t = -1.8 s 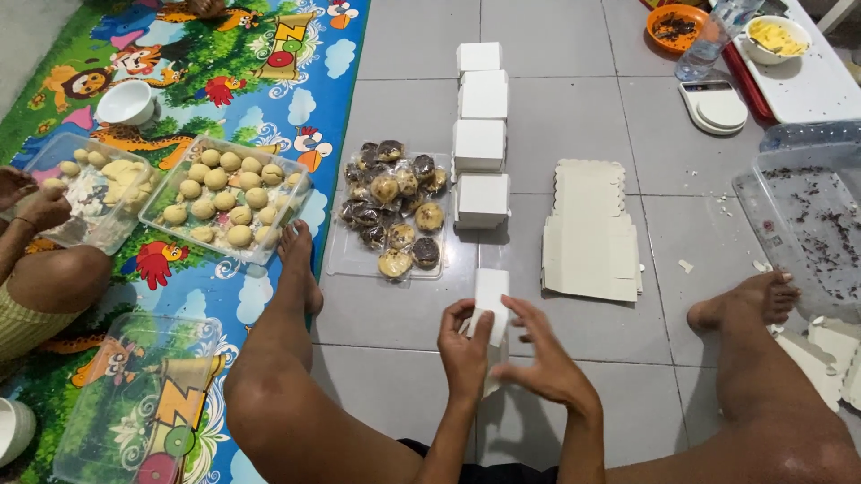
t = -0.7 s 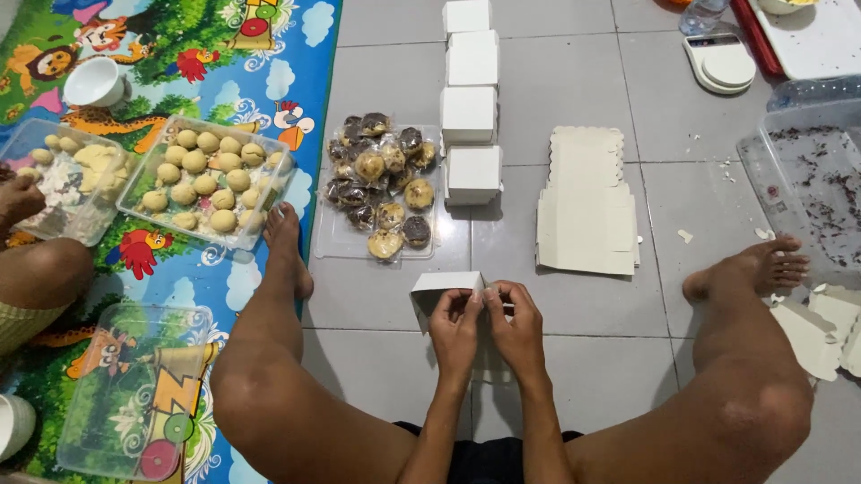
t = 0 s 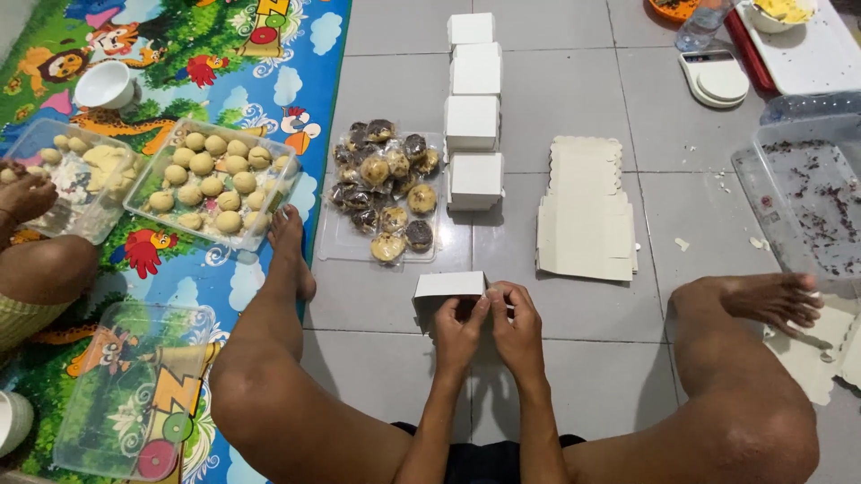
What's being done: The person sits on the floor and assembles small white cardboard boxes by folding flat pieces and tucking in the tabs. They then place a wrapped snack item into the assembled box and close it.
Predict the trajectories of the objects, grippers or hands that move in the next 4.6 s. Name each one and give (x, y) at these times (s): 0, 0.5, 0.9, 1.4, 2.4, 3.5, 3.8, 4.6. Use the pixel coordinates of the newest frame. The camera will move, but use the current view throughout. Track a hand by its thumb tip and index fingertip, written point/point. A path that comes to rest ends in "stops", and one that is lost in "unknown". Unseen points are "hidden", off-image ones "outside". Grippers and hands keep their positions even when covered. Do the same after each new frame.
white cardboard box: (452, 296) (455, 289) (471, 280) (465, 288) (519, 272) (485, 281) (485, 272) (475, 268)
left hand: (490, 295)/(484, 298) (481, 295)/(483, 293) (467, 299)/(470, 284) (483, 300)/(484, 284) (484, 319)/(501, 334) (465, 299)/(452, 265) (449, 288)/(441, 274) (501, 297)/(502, 291)
right hand: (494, 289)/(488, 295) (487, 293)/(490, 294) (478, 306)/(484, 301) (476, 303)/(486, 299) (597, 291)/(559, 273) (509, 298)/(515, 265) (525, 291)/(524, 272) (516, 291)/(504, 279)

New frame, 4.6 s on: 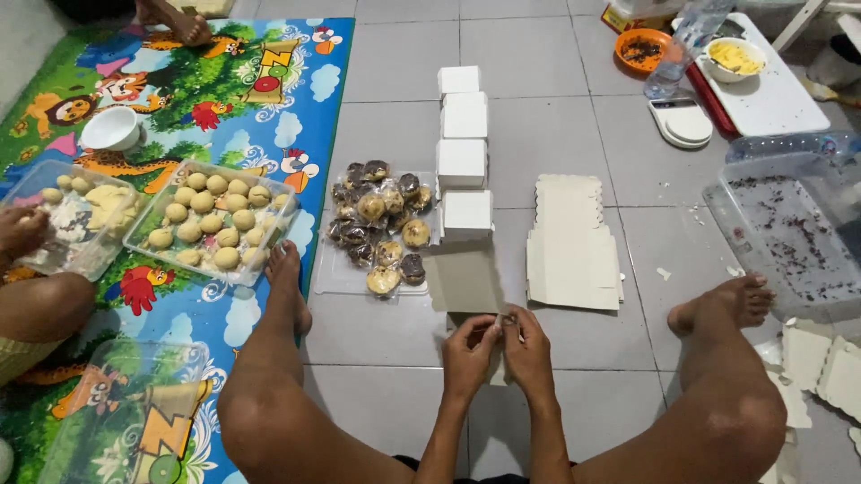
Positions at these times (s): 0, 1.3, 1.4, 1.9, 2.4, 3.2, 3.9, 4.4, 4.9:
white cardboard box: (470, 298) (455, 303) (454, 305) (448, 305) (461, 312) (464, 330) (477, 319) (471, 309) (475, 300)
left hand: (495, 327)/(495, 321) (485, 323)/(487, 331) (476, 320)/(484, 330) (474, 320)/(485, 326) (481, 322)/(488, 324) (476, 337)/(490, 328) (490, 335)/(500, 311) (501, 356)/(506, 344) (486, 325)/(477, 321)
right hand: (509, 321)/(497, 310) (494, 322)/(492, 328) (493, 323)/(494, 331) (492, 324)/(493, 323) (491, 324)/(493, 324) (522, 310)/(510, 318) (498, 322)/(503, 302) (500, 330)/(510, 310) (498, 326)/(501, 331)

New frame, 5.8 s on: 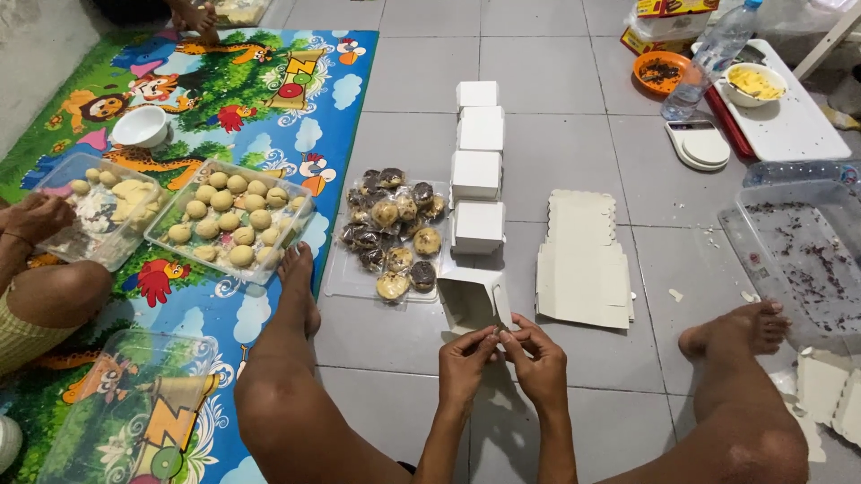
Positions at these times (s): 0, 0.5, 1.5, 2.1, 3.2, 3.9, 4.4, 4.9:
white cardboard box: (476, 309) (471, 317) (469, 312) (489, 313) (489, 349) (490, 372) (490, 377) (498, 367)
left hand: (497, 336)/(495, 327) (500, 340)/(500, 334) (491, 340)/(497, 339) (495, 343)/(499, 339) (457, 338)/(448, 302) (461, 326)/(458, 306) (451, 321)/(459, 318) (463, 317)/(466, 317)
right hand: (503, 338)/(502, 343) (502, 343)/(504, 345) (495, 354)/(502, 355) (525, 329)/(515, 327) (518, 331)/(528, 307) (524, 329)/(525, 321) stops

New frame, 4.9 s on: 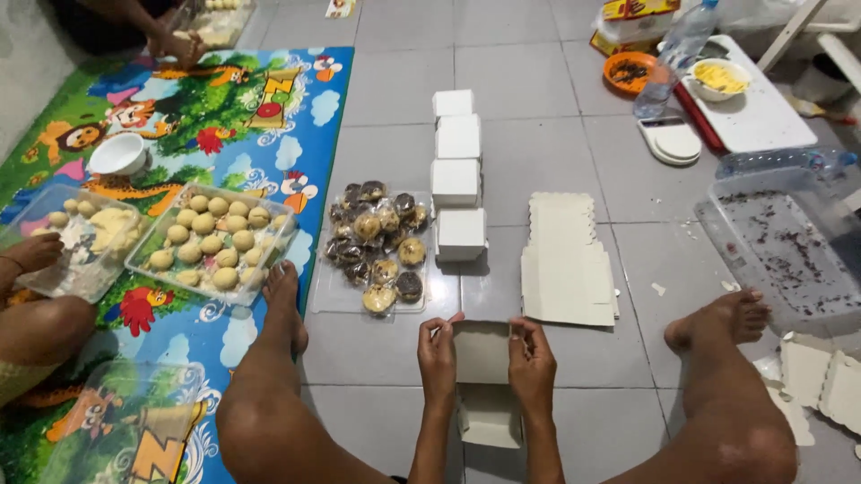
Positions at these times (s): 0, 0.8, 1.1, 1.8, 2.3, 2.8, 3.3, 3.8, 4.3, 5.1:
white cardboard box: (484, 376) (480, 373) (482, 362) (472, 356) (476, 363) (480, 365) (476, 359) (483, 360) (485, 373) (484, 373)
left hand: (447, 328)/(450, 328) (433, 330)/(446, 322) (475, 342)/(467, 339) (460, 335)/(461, 330) (479, 341)/(481, 335) (478, 342)/(478, 338) (480, 343)/(482, 344) stops
right hand: (515, 336)/(510, 324) (500, 345)/(487, 328) (499, 340)/(488, 322) (476, 342)/(476, 336) (484, 337)/(482, 336) (486, 339)/(487, 338) (486, 341)/(488, 339) (489, 345)/(492, 344) (485, 355)/(491, 349) (483, 347)/(484, 338)

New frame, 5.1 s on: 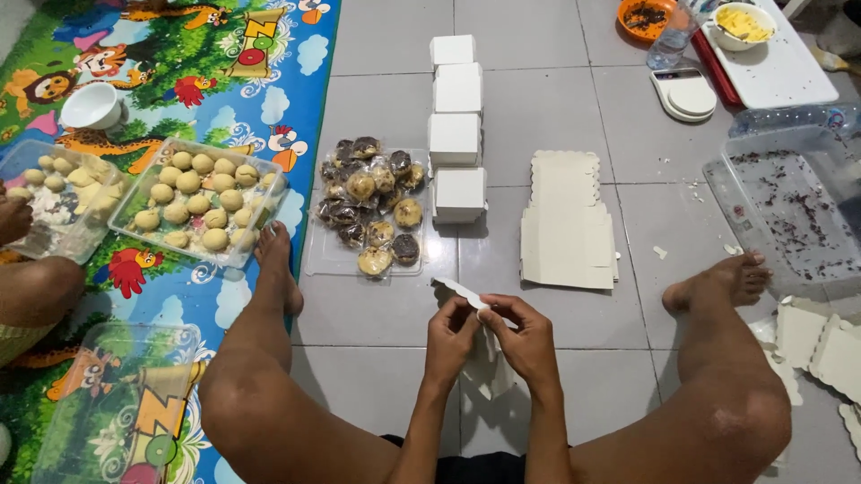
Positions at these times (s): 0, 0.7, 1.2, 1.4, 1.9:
white cardboard box: (482, 336) (457, 284) (459, 310) (460, 310) (445, 272)
left hand: (479, 311)/(482, 308) (494, 319)/(503, 314) (485, 302)/(495, 309) (493, 308)/(499, 319) (479, 311)/(488, 316)
right hand: (482, 311)/(483, 301) (509, 291)/(506, 287) (487, 307)/(487, 302) (499, 312)/(492, 308) (495, 309)/(490, 308)

